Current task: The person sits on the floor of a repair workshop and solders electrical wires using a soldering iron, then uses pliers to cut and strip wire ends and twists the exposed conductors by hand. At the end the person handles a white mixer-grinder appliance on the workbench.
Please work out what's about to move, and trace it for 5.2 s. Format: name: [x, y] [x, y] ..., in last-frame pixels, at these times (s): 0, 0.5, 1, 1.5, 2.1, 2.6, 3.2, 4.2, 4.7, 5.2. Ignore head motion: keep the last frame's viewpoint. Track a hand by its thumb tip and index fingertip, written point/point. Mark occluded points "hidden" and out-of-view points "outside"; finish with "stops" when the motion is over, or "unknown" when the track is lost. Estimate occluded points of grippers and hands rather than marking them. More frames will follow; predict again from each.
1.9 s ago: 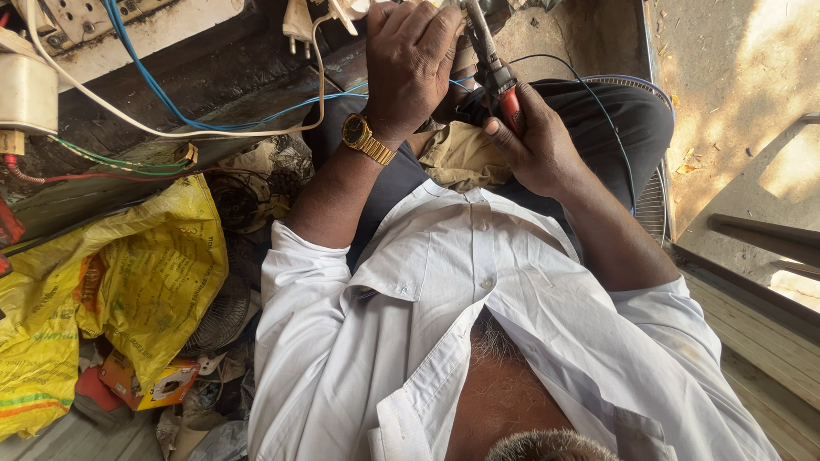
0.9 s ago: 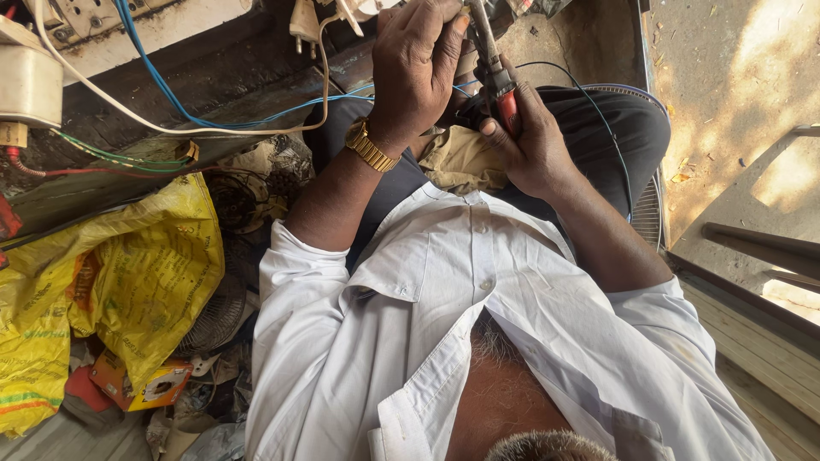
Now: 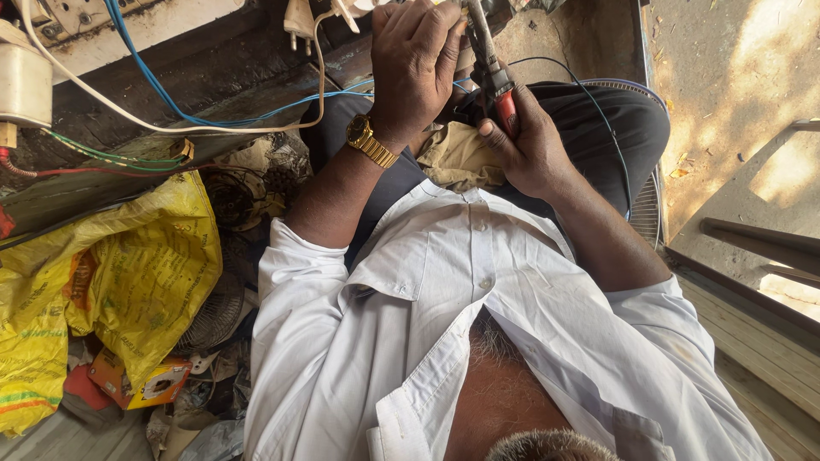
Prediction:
red-handled pliers: [497, 81] [497, 80] [497, 81] [498, 82] [506, 78] [521, 72] [534, 103] [444, 94] [447, 85] [439, 88]
left hand: [462, 24]/[462, 8] [464, 23]/[463, 9] [464, 24]/[462, 8] [463, 26]/[463, 11] [477, 28]/[470, 15] [474, 32]/outside [443, 12]/outside [403, 11]/outside [400, 22]/outside [395, 25]/[417, 2]
right hand: [478, 126]/[486, 83] [479, 126]/[495, 67] [478, 126]/[490, 74] [474, 127]/[484, 78] [481, 121]/[516, 54] [503, 115]/[517, 64] [537, 142]/[526, 115] [469, 148]/[425, 118] [481, 135]/[430, 118] [475, 126]/[423, 128]

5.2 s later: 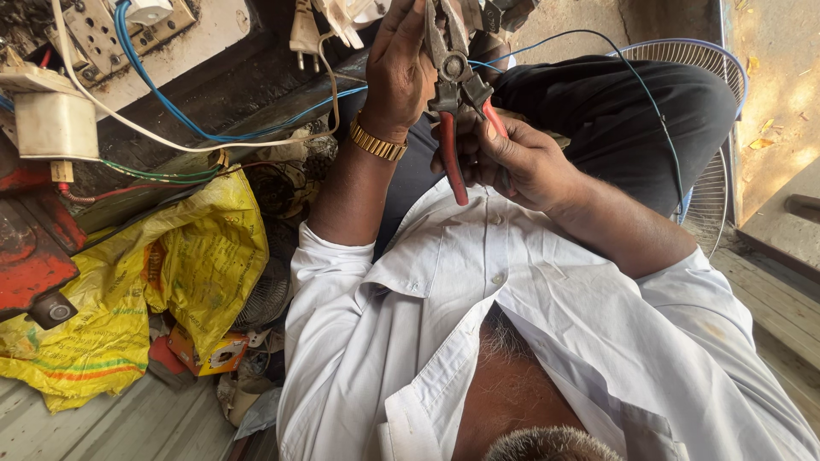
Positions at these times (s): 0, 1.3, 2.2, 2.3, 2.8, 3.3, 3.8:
left hand: [413, 17]/outside [417, 24]/outside [430, 26]/outside [434, 34]/outside [445, 37]/outside [457, 41]/outside [461, 42]/outside

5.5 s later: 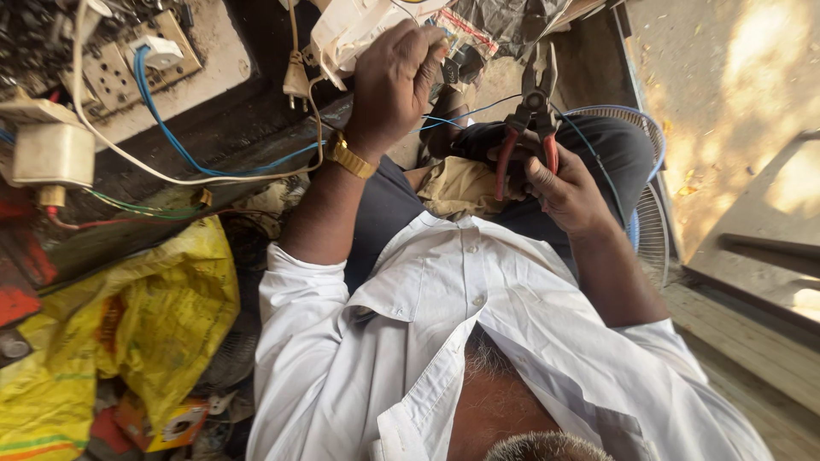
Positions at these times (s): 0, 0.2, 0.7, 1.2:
red-handled pliers: [532, 115] [523, 127] [547, 104] [524, 97]
left hand: [445, 46]/[439, 35] [458, 52]/[450, 35] [450, 41]/[454, 20] unknown
right hand: [535, 165]/[514, 137] [513, 168]/[511, 151] [528, 155]/[538, 119] [523, 142]/[541, 91]

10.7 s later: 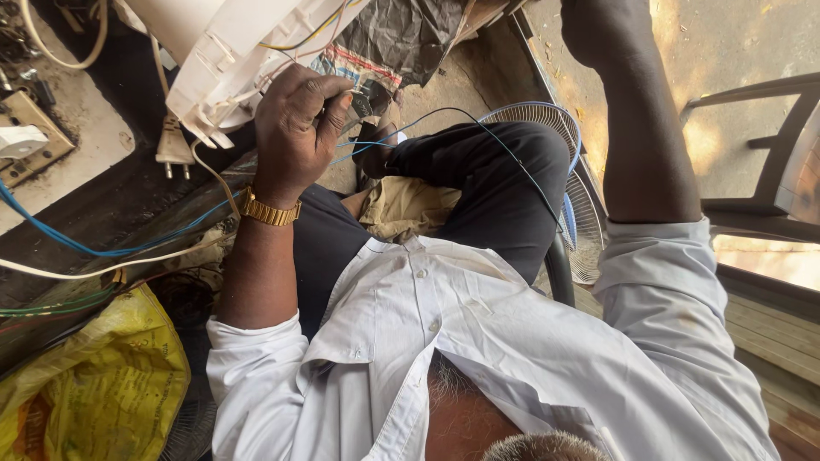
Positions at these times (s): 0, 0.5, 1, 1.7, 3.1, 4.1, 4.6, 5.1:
thin pair of appliance wires: [320, 61] [342, 73] [364, 85] [370, 84] [382, 99] stops
left hand: [351, 93]/[346, 85] [367, 94]/[359, 81] [376, 96]/[367, 83] [362, 90]/[360, 79] [377, 108]/[373, 95] [379, 106]/[381, 97] [381, 100]/[377, 92] [378, 107]/[381, 90]

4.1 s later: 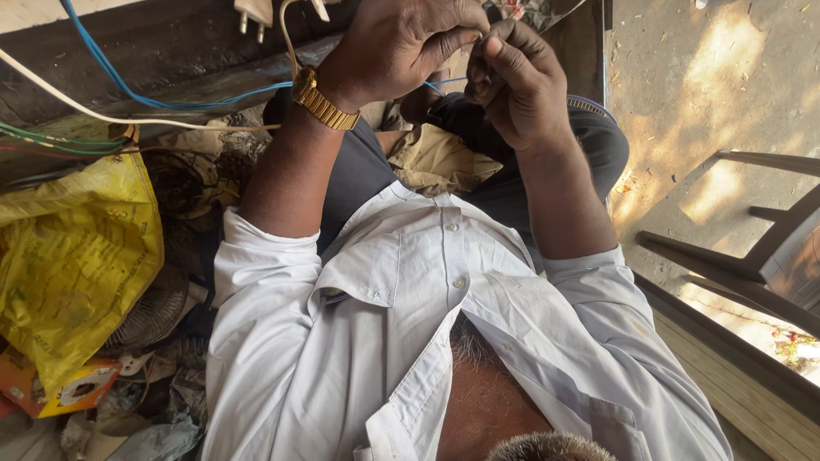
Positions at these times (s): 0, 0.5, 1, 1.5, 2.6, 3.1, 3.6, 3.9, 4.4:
thin pair of appliance wires: [483, 35] [482, 36] [486, 33] [472, 27] [499, 23] [468, 31] [462, 25] [484, 15] [473, 19]
left hand: [476, 37]/[482, 28] [476, 32]/[473, 22] [476, 39]/[487, 20] [444, 17]/[446, 16] unknown
right hand: [496, 41]/[491, 49] [482, 39]/[492, 43] [499, 43]/[485, 41] [487, 48]/[493, 37] [515, 38]/[521, 40] [564, 22]/[518, 24] [477, 52]/[485, 46] [502, 38]/[504, 31] [502, 52]/[496, 42]

